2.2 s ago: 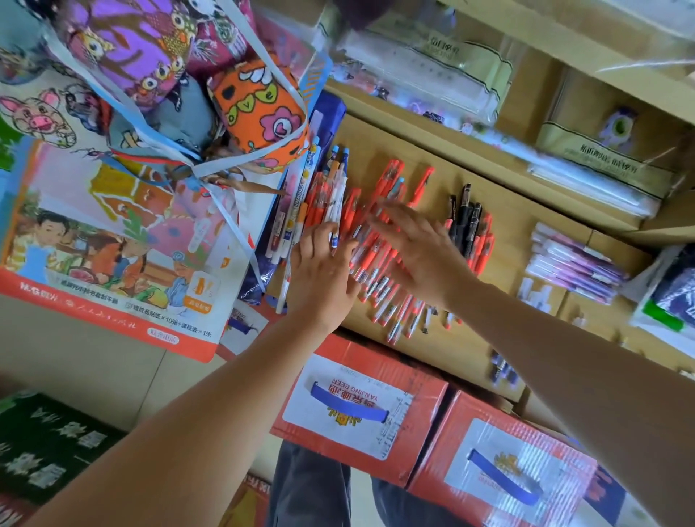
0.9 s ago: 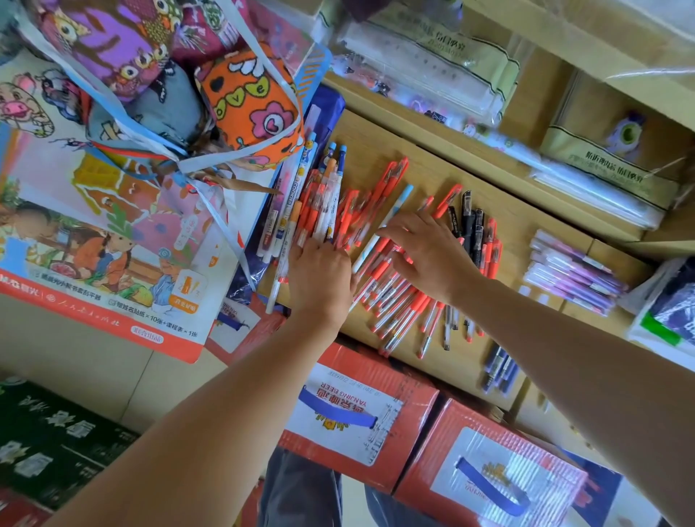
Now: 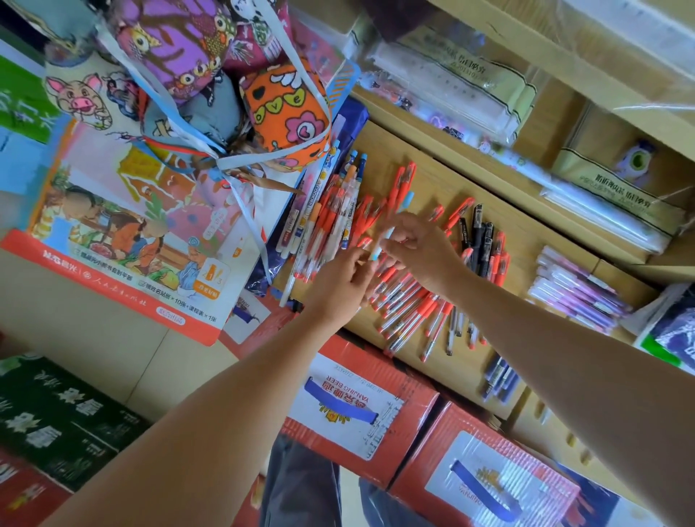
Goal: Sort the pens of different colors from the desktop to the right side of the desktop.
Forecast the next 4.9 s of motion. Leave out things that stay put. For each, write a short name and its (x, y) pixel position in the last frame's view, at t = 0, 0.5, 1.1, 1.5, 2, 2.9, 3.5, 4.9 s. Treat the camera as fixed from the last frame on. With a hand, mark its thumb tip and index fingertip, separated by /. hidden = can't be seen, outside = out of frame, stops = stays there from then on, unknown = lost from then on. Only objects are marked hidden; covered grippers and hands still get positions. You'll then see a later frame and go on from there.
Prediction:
white pen with light blue cap: (388, 230) (321, 221) (323, 223) (334, 221) (410, 232) (683, 431) (675, 454) outside
blue patterned pen: (353, 199) (353, 199) (359, 201) (395, 206) (468, 254) outside outside outside
left hand: (374, 261)/(372, 264) (312, 254)/(315, 276) (310, 255)/(314, 269) (322, 253)/(325, 265) (398, 258)/(404, 273) (611, 453)/(603, 450) (593, 463)/(607, 426) outside
right hand: (382, 241)/(379, 233) (387, 267)/(377, 240) (350, 237)/(352, 232) (379, 244)/(386, 224) (461, 284)/(449, 283) (676, 453)/(658, 449) (677, 496)/(678, 488) outside

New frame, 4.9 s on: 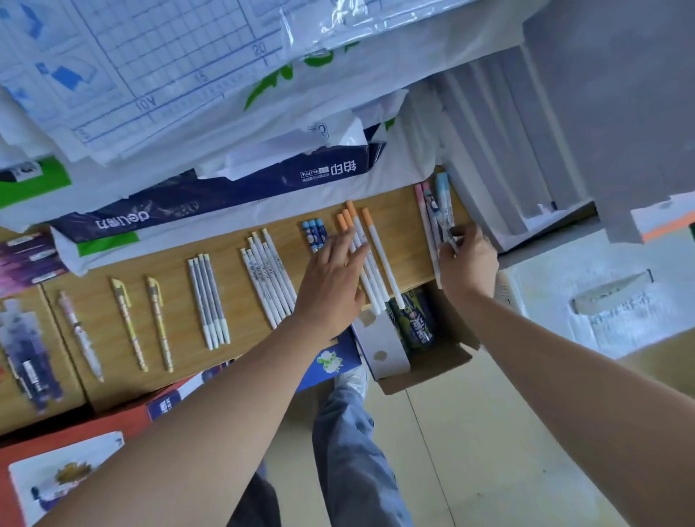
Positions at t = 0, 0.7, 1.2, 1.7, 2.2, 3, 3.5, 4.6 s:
white pen with light blue cap: (446, 209) (435, 220) (435, 220) (435, 220) (435, 220) (435, 220) (435, 220) hidden
blue patterned pen: (441, 219) (427, 221) (420, 220) (407, 221) (334, 251) (311, 240) hidden hidden
left hand: (358, 282)/(366, 235) (370, 274)/(380, 233) (364, 271)/(374, 232) (351, 277)/(363, 241) (302, 294)/(306, 261) (245, 302)/(256, 284) (35, 403)/(25, 372) outside
right hand: (449, 244)/(455, 235) (438, 242)/(441, 231) (414, 237)/(432, 227) (404, 237)/(417, 232) (345, 262)/(346, 256) (292, 273)/(291, 264) (62, 387)/(45, 357) outside

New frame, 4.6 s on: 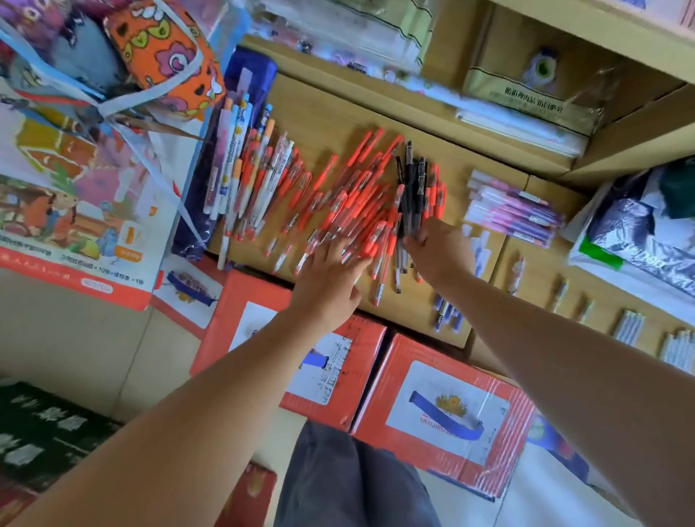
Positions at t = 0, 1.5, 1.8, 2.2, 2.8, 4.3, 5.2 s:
left hand: (356, 282)/(368, 248) (254, 231)/(223, 185) (261, 238)/(238, 191) (267, 231)/(250, 194) (247, 225)/(233, 188) (262, 228)/(258, 202) (265, 218)/(260, 201)
right hand: (414, 232)/(421, 242) (290, 207)/(256, 176) (267, 196)/(225, 159) (301, 204)/(273, 173) (259, 180)/(225, 147) (326, 139)/(329, 135) (321, 143)/(328, 136)

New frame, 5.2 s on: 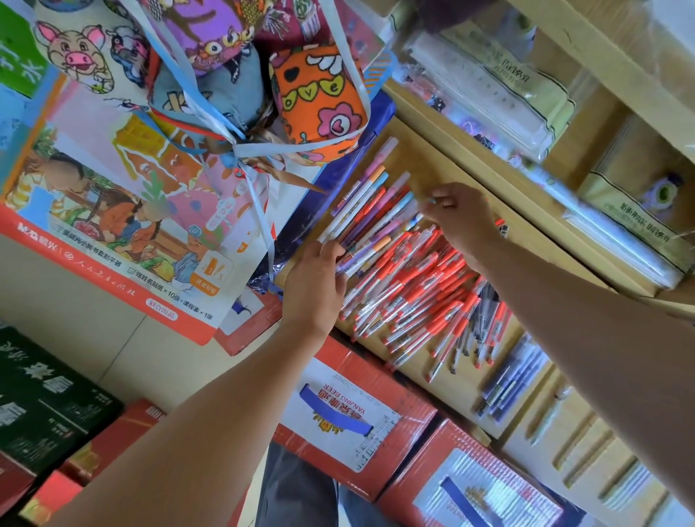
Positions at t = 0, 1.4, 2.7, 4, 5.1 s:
pair of blue patterned pens: (382, 239) (377, 234) (357, 254) (392, 257) (602, 415)
left hand: (342, 267)/(341, 247) (328, 243)/(332, 239) (325, 282)/(325, 275) (358, 282)/(356, 282) (556, 412)/(554, 443)
right hand: (419, 204)/(425, 195) (384, 214)/(407, 203) (370, 231)/(367, 239) (404, 224)/(400, 231) (580, 398)/(588, 401)

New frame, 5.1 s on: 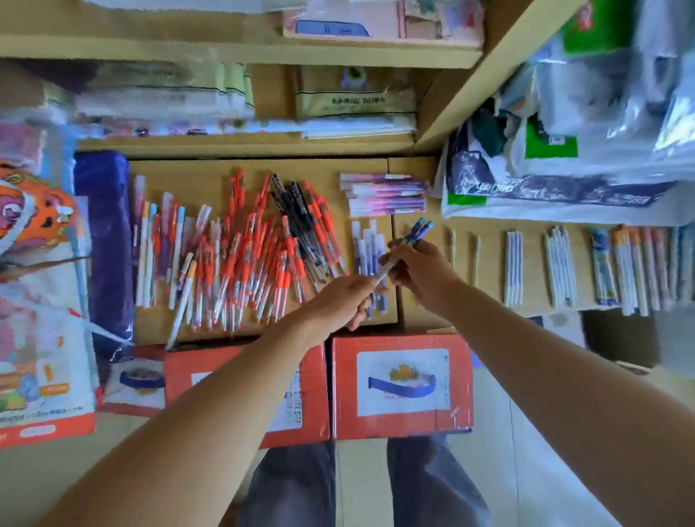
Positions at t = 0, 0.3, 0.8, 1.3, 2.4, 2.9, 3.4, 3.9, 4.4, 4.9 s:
pair of blue patterned pens: (400, 252) (464, 256) (620, 267) (595, 259) (592, 267) (592, 267) (592, 267) hidden hidden hidden
white pen with orange cap: (181, 304) (181, 304) (181, 304) (181, 304) (181, 304) (181, 304) (181, 304) (181, 304) (181, 304) (178, 285)
left hand: (372, 274)/(384, 296) (447, 282)/(444, 303) (577, 289)/(582, 278) (583, 288)/(585, 269) (592, 274)/(582, 260) (575, 264)/(578, 258) (396, 279)/(393, 262) (284, 301)/(280, 257) (185, 318)/(168, 310) (177, 297)/(176, 291)
right hand: (393, 251)/(390, 250) (447, 271)/(446, 273) (615, 278)/(619, 283) (594, 273)/(603, 261) (601, 260)/(610, 258) (600, 250)/(598, 246) (445, 264)/(434, 242) (336, 277)/(332, 254) (229, 274)/(209, 254) (181, 261)/(197, 270)

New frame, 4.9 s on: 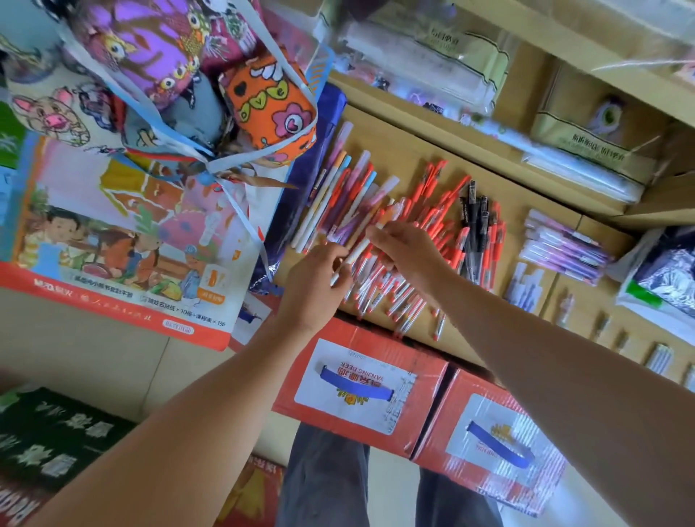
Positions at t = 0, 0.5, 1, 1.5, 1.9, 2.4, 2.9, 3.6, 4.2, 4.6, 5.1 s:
white pen with orange cap: (356, 252) (400, 233) (380, 224) (374, 226) (373, 235) (304, 242) (298, 247) (296, 244) (348, 247) (455, 254) (655, 357)
white pen with orange cap: (324, 209) (324, 209) (324, 209) (324, 209) (324, 209) (324, 209) (324, 209) (328, 232) (368, 251) (470, 252) (666, 362)
left hand: (345, 262)/(342, 254) (336, 264)/(337, 234) (340, 268)/(325, 266) (346, 263)/(340, 260) (371, 254)/(362, 268) (297, 278)/(300, 283) (295, 277)/(297, 283) (291, 273)/(294, 281) (348, 268)/(346, 284) (445, 296)/(433, 309) (620, 370)/(621, 364)
right hand: (368, 230)/(372, 245) (407, 209)/(402, 221) (378, 195)/(378, 205) (383, 195)/(381, 202) (373, 211)/(374, 222) (340, 229)/(322, 200) (338, 215)/(317, 195) (344, 218)/(337, 215) (372, 247)/(368, 240) (450, 245)/(461, 242) (661, 340)/(671, 353)

